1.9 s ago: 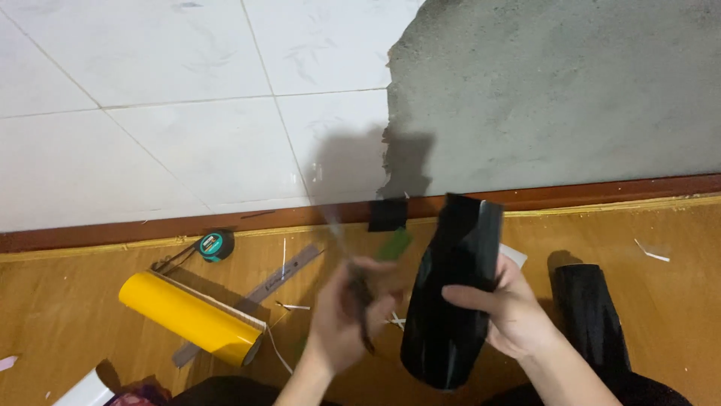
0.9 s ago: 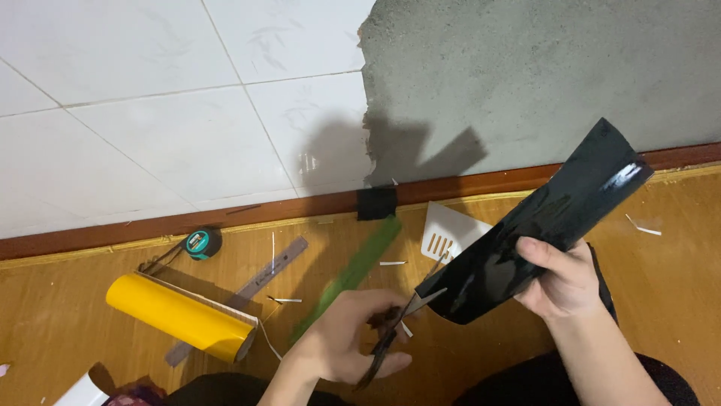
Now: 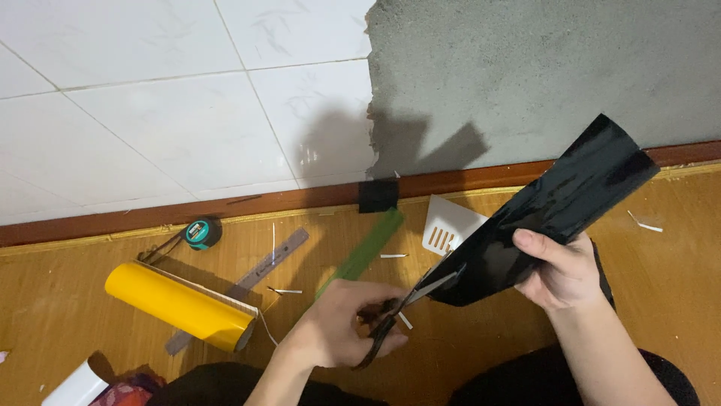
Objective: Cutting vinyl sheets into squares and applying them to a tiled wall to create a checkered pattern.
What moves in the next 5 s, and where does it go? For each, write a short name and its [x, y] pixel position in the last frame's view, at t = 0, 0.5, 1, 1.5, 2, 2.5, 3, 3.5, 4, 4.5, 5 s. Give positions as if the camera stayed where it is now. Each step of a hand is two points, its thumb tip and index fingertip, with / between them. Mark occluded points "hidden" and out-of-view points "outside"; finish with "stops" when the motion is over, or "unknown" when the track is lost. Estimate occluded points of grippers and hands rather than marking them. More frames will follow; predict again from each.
scissors: [401, 303] [396, 297] [393, 289] [391, 289] [388, 288] [387, 288] [391, 283] [383, 281] [381, 277] stops
black vinyl sheet with white backing: [534, 217] [524, 217] [518, 216] [512, 222] [506, 224] [499, 225] [490, 230] [478, 238] [471, 239] [464, 242] [456, 247]
left hand: [398, 345]/[408, 303] [398, 329]/[404, 283] [397, 327]/[397, 273] [395, 326]/[394, 268] [395, 320]/[392, 266] [390, 316]/[393, 264] [398, 327]/[390, 255] [392, 328]/[384, 251] [388, 323]/[383, 252] stops
right hand: [524, 244]/[525, 213] [513, 240]/[514, 213] [504, 248]/[510, 219] [490, 256]/[498, 224] [482, 261]/[491, 228] [474, 262]/[482, 232] [463, 263]/[469, 234] [450, 270]/[456, 239] [444, 269]/[448, 239] [436, 274]/[441, 240] [428, 277]/[433, 242]

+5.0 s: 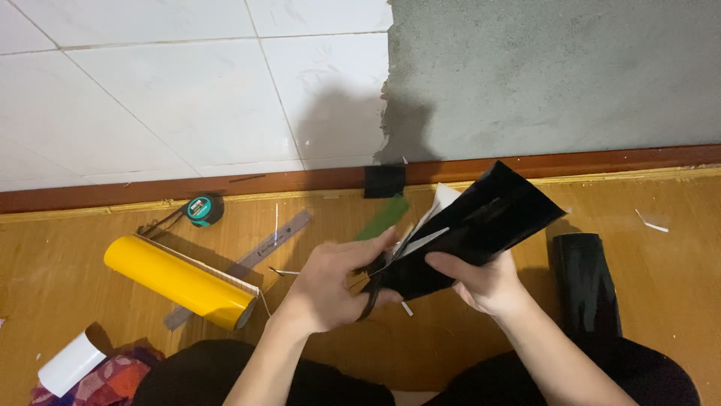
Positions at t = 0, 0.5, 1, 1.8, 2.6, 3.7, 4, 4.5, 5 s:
scissors: [391, 261] [390, 261] [389, 258] [391, 251] [391, 244] [391, 242] [389, 242] [386, 240] [384, 239]
black vinyl sheet with white backing: [469, 236] [463, 236] [459, 237] [450, 238] [441, 242] [434, 247] [433, 248] [428, 251] [425, 254]
left hand: [398, 307]/[395, 231] [401, 306]/[397, 230] [399, 302]/[396, 229] [402, 299]/[395, 224] [406, 293]/[391, 219] [408, 282]/[388, 209] [406, 279]/[387, 209] [408, 279]/[385, 206] [406, 281]/[382, 204]
right hand: [438, 265]/[446, 229] [432, 266]/[436, 237] [428, 268]/[434, 235] [420, 269]/[423, 237] [413, 270]/[413, 253] [400, 275]/[414, 266] [396, 275]/[411, 264] [396, 279]/[408, 270] [393, 277]/[401, 270]

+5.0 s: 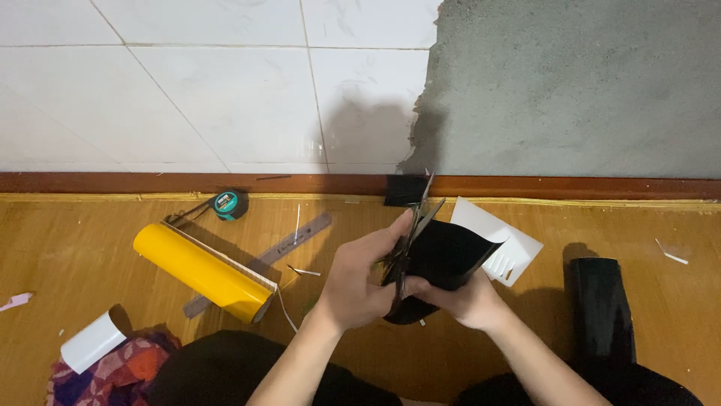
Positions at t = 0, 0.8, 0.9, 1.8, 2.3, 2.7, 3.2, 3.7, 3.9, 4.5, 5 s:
scissors: [407, 246] [387, 269] [379, 260] [312, 217] [339, 237] [374, 263] [440, 299] [443, 299] [442, 296] [437, 290] [431, 284]
black vinyl sheet with white backing: [443, 264] [505, 237] [491, 237] [456, 241] [451, 217] [541, 208] [577, 196] [563, 203] [562, 204] [552, 201] [540, 201]
left hand: [426, 288]/[408, 212] [410, 289]/[405, 255] [405, 282]/[399, 259] [315, 215]/[336, 206] [385, 245]/[366, 232] [412, 266]/[394, 247] [460, 340]/[458, 307] [464, 343]/[463, 303] [466, 343]/[461, 302] [459, 338]/[449, 294] [457, 330]/[445, 284]
right hand: [410, 285]/[418, 279] [499, 252]/[495, 230] [525, 237]/[511, 218] [533, 282]/[546, 296] [570, 229]/[537, 197] [476, 261]/[487, 240] [500, 252]/[512, 236] [487, 255]/[496, 239] [486, 254]/[495, 238] [476, 258]/[489, 241] [464, 262]/[474, 241]

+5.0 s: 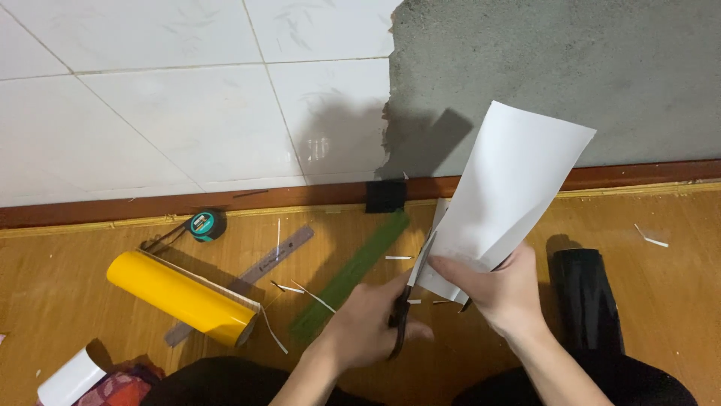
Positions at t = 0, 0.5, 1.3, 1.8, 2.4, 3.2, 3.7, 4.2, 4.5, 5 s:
scissors: [407, 291] [397, 290] [395, 284] [395, 272] [364, 290] [380, 286] [368, 271] [362, 282] [348, 261] [324, 270]
black vinyl sheet with white backing: [507, 200] [487, 208] [468, 218] [457, 224] [491, 231] [459, 244] [447, 253] [437, 265] [456, 239] [412, 254]
left hand: [435, 336]/[422, 290] [425, 331]/[409, 257] [421, 325]/[400, 242] [421, 319]/[391, 244] [392, 314]/[380, 243] [414, 306]/[407, 268] [409, 298]/[397, 256] [401, 301]/[382, 265] [365, 273]/[379, 252] [356, 277]/[342, 244]
right hand: [438, 266]/[447, 244] [433, 261]/[436, 250] [421, 276]/[431, 252] [418, 282]/[428, 257] [493, 250]/[494, 236] [448, 275]/[451, 252] [443, 278]/[446, 255] [443, 275]/[441, 275] [455, 272]/[429, 256] [467, 252]/[474, 214]

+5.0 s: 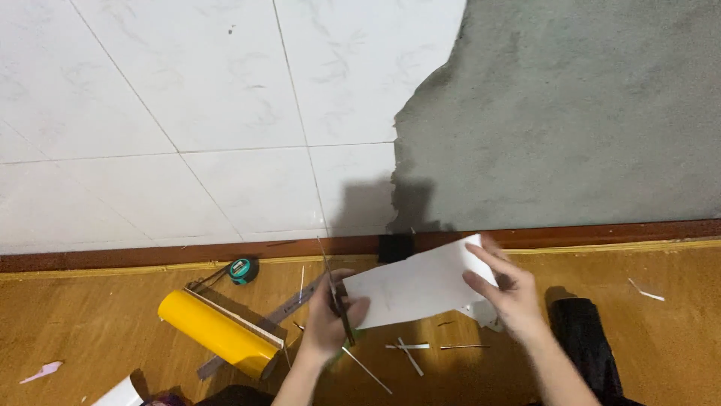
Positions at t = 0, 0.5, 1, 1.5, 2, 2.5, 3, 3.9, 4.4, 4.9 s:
scissors: [337, 295] [314, 280] [327, 283] [323, 285] [375, 314] [366, 307] [413, 325] [412, 320] [408, 314] [406, 311]
black vinyl sheet with white backing: [415, 282] [416, 273] [428, 291] [414, 273] [418, 270] [456, 271] [473, 272] [453, 276] [447, 275] [443, 277]
left hand: [365, 302]/[353, 273] [344, 280]/[335, 260] [360, 290]/[348, 264] [348, 292]/[341, 263] [391, 322]/[392, 296] [378, 315]/[377, 285] [436, 352]/[436, 326] [437, 351]/[434, 329] [435, 347]/[428, 323] [426, 343]/[425, 324]
right hand: [463, 281]/[468, 247] [505, 266]/[484, 218] [516, 253]/[436, 243] [460, 275]/[440, 258] [447, 274]/[433, 240] [450, 288]/[447, 285] [450, 278]/[466, 264] [449, 276]/[445, 275] [445, 279]/[441, 275] [440, 280]/[433, 278]

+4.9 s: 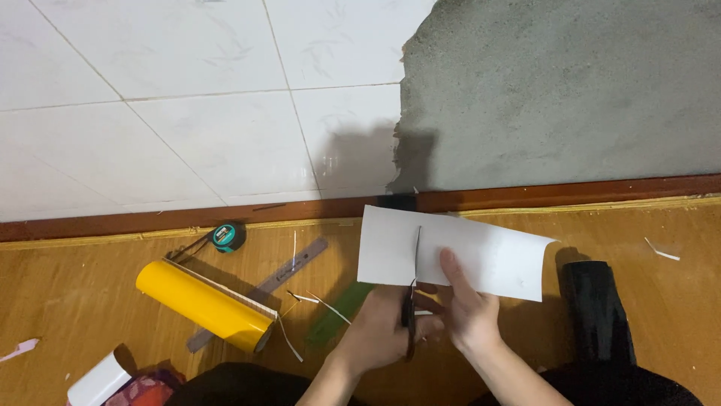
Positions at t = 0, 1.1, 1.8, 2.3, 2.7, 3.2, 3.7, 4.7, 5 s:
scissors: [412, 291] [405, 279] [393, 273] [370, 274] [356, 273] [349, 260] [347, 261] outside [409, 79]
black vinyl sheet with white backing: [453, 253] [447, 258] [464, 259] [456, 303] [445, 320] [426, 278] [424, 264] [448, 15] outside
left hand: [435, 326]/[433, 304] [429, 311]/[417, 278] [416, 295]/[414, 278] [409, 303]/[393, 253] [400, 300]/[385, 254] [377, 281]/[379, 240] [387, 274]/[369, 234] outside [417, 41]/outside
right hand: [451, 256]/[441, 253] [436, 269]/[435, 255] [433, 272]/[444, 244] [476, 337]/[463, 308] [491, 267]/[450, 281] [425, 298]/[436, 256] [440, 266]/[433, 257] [467, 13]/outside outside

